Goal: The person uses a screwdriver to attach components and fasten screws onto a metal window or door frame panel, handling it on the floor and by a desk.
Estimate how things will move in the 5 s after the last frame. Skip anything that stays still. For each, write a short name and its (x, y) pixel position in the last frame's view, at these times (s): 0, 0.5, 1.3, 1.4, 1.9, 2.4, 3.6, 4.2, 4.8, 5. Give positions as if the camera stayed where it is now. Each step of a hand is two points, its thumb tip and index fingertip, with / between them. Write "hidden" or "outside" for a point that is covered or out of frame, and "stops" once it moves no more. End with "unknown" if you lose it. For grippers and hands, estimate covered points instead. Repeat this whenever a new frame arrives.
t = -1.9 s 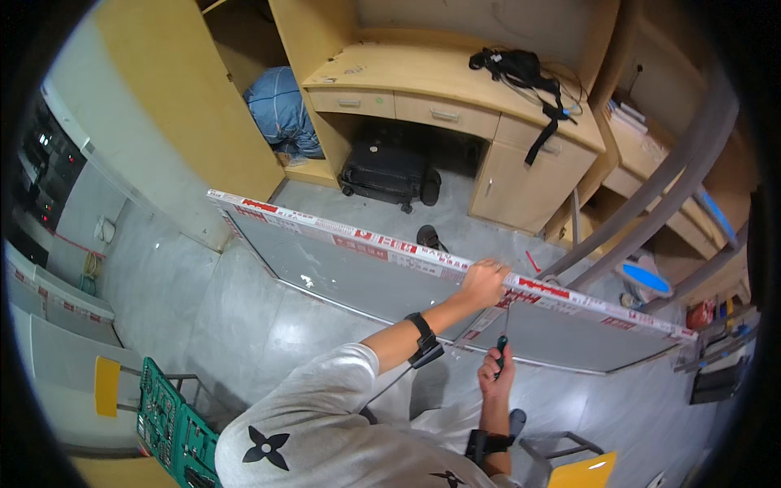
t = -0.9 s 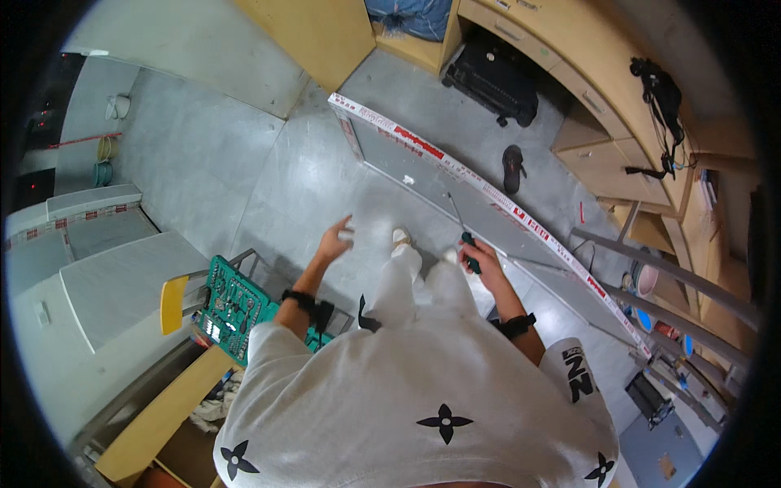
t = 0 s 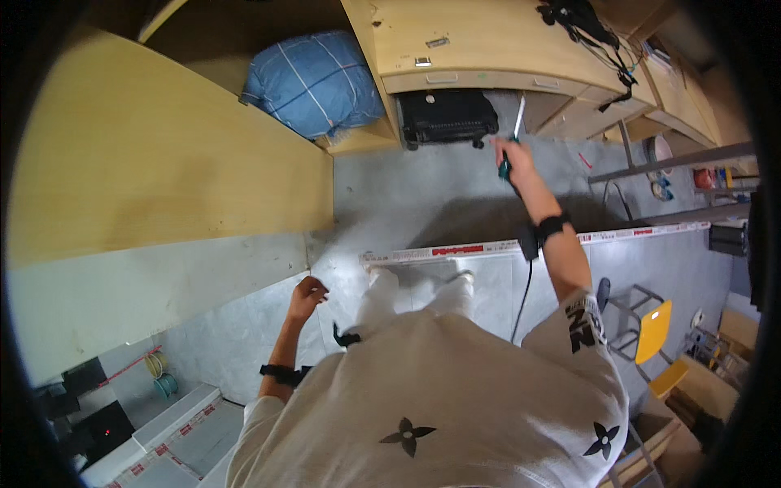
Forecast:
green-handled screwdriver: (514, 140) (450, 86) (447, 81) (448, 79) (452, 106) (443, 268) (422, 271) stops
silver metal hinge: (422, 61) (422, 61) (422, 66) (423, 65) (427, 89) (423, 247) (406, 258) stops
left hand: (321, 288)/(324, 286) (273, 323)/(275, 321) (251, 270)/(254, 271) (250, 268)/(253, 269) (248, 260)/(250, 260) (253, 250)/(256, 251) (248, 257)/(252, 259) stops
right hand: (494, 141)/(497, 146) (431, 81)/(432, 86) (426, 76)/(431, 87) (428, 78)/(430, 85) (431, 96)/(434, 109) (426, 257)/(425, 264) (407, 260)/(407, 268) stops

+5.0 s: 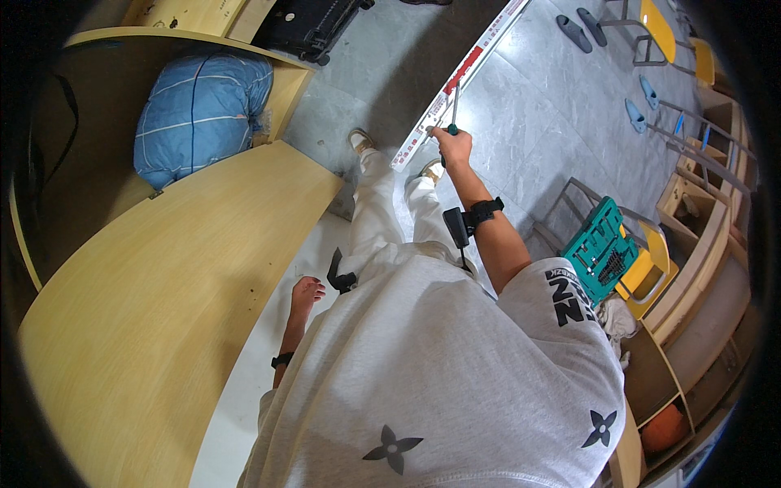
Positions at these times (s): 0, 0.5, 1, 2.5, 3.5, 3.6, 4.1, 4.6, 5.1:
green-handled screwdriver: (453, 124) (452, 125) (455, 128) (529, 243) (532, 248) (531, 249) (531, 228) (534, 214) (532, 218)
left hand: (316, 284)/(320, 281) (315, 284)/(320, 281) (315, 283)/(319, 280) outside/(226, 8) outside/(230, 12) outside/(230, 13) outside outside (225, 3)/(221, 9)
right hand: (433, 130)/(441, 135) (433, 129)/(439, 135) (437, 130)/(443, 140) (516, 228)/(515, 241) (521, 235)/(518, 248) (521, 236)/(518, 249) (521, 221)/(519, 231) (523, 204)/(520, 215) (520, 208)/(517, 219)

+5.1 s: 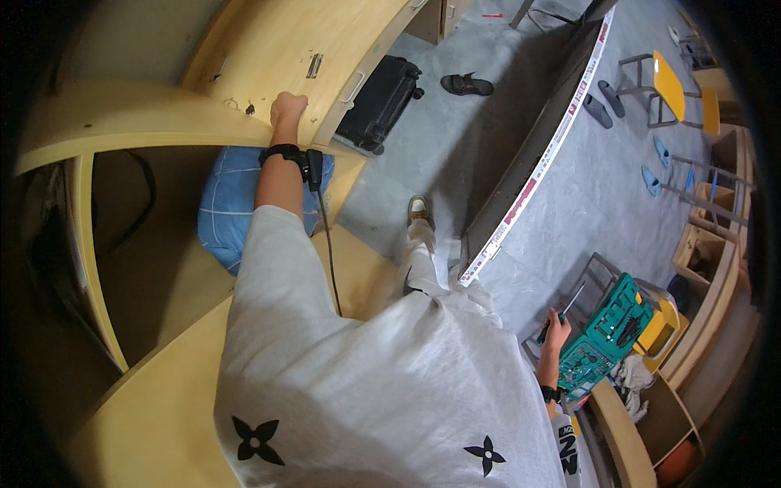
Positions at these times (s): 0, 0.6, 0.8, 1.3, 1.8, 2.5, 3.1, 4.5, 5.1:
green-handled screwdriver: (563, 315) (561, 313) (554, 283) (558, 306) (551, 324) (545, 273) (560, 236) (501, 242) (490, 252)
small metal screw: hidden hidden (372, 84) (528, 253) (511, 288) (498, 245) (520, 233) (484, 239) hidden
left hand: (303, 95)/(298, 100) (307, 98)/(300, 102) (353, 84)/(351, 90) (520, 248)/(526, 257) (503, 286)/(509, 293) (494, 243)/(503, 244) (516, 235)/(521, 231) (486, 238)/(482, 236) (484, 237)/(490, 239)
right hand: (554, 307)/(551, 316) (552, 308)/(550, 318) (552, 287)/(549, 292) (561, 320)/(557, 292) (558, 334)/(547, 313) (563, 285)/(545, 265) (572, 243)/(557, 234) (516, 232)/(499, 233) (502, 248)/(489, 243)

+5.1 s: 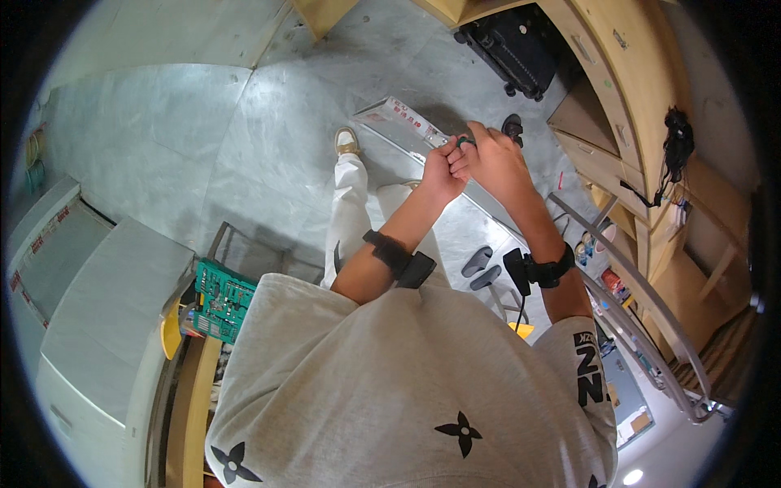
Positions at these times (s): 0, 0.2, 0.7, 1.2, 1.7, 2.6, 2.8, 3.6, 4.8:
green-handled screwdriver: (461, 142) (453, 137) (458, 137) (460, 137) (460, 134) (448, 137) (451, 135) (451, 138) (452, 128)
left hand: (454, 135)/(460, 141) (448, 126)/(451, 145) (455, 121)/(458, 136) (453, 122)/(459, 127) (454, 118)/(460, 123) (444, 113)/(456, 121) (445, 115)/(454, 119) (447, 117)/(459, 120) (303, 219)/(308, 219)
right hand: (472, 157)/(475, 141) (479, 150)/(476, 128) (487, 144)/(482, 129) (475, 141)/(484, 140) (484, 140)/(476, 123) (478, 139)/(471, 123) (482, 134)/(475, 116) (463, 136)/(473, 124) (464, 125)/(463, 111)

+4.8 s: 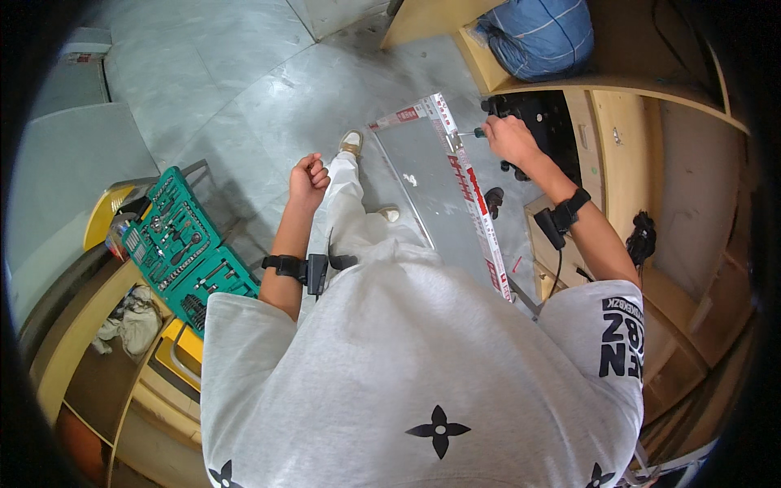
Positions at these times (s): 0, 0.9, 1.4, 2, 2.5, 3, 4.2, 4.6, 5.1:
green-handled screwdriver: (477, 133) (477, 129) (476, 130) (478, 133) (477, 130) (474, 130) (464, 201) (471, 192) (469, 193)
small metal screw: hidden hidden hidden hidden hidden (361, 154) (437, 156) (444, 151) (444, 157)
left hand: (312, 154)/(317, 156) (303, 146)/(310, 145) (337, 160)/(341, 165) (350, 157)/(353, 162) (354, 148)/(357, 161) (354, 148)/(361, 155) (440, 147)/(434, 155) (445, 146)/(440, 152) (450, 150)/(443, 156)
right hand: (488, 133)/(490, 124) (487, 129)/(494, 119) (486, 126)/(493, 121) (487, 130)/(493, 122) (489, 133)/(492, 122) (479, 127)/(488, 125) (480, 226)/(474, 225) (478, 219)/(485, 215) (473, 221)/(482, 211)

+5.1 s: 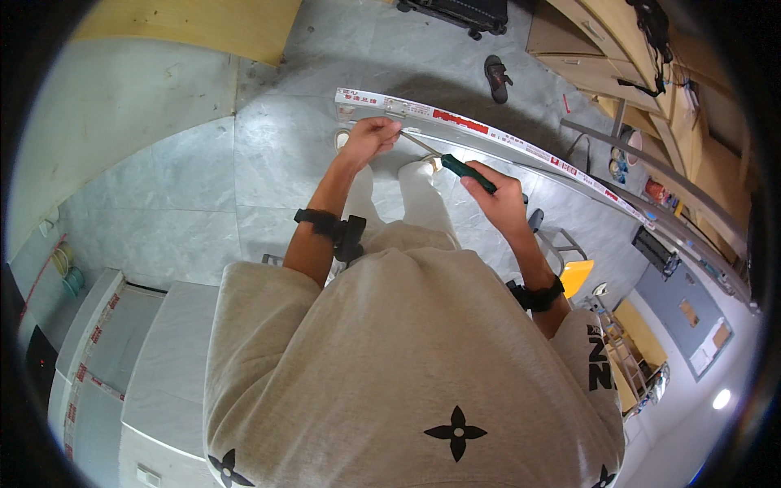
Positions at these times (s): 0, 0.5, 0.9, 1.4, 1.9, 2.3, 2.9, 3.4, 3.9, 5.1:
green-handled screwdriver: (443, 159) (448, 135) (443, 123) (438, 121) (417, 113) (419, 110) (420, 107) (418, 109) (415, 105) (416, 102)
small metal screw: (400, 131) (418, 116) (410, 114) (409, 114) (406, 114) (403, 114) (399, 114) (396, 115) (394, 117) hidden
left hand: (398, 121)/(398, 131) (415, 121)/(417, 116) (412, 120)/(412, 118) (409, 122)/(411, 117) (414, 105)/(424, 109) (418, 105)/(426, 108) (392, 108)/(397, 113) (391, 113)/(395, 113) (385, 121)/(390, 117) (378, 147)/(381, 145)
right hand: (468, 182)/(470, 163) (467, 156)/(472, 137) (468, 140)/(466, 120) (465, 135)/(460, 116) (438, 118)/(432, 102) (441, 112)/(435, 99) (446, 108)/(440, 98) (438, 108)/(435, 95) (429, 102)/(431, 86) (423, 99)/(432, 87)

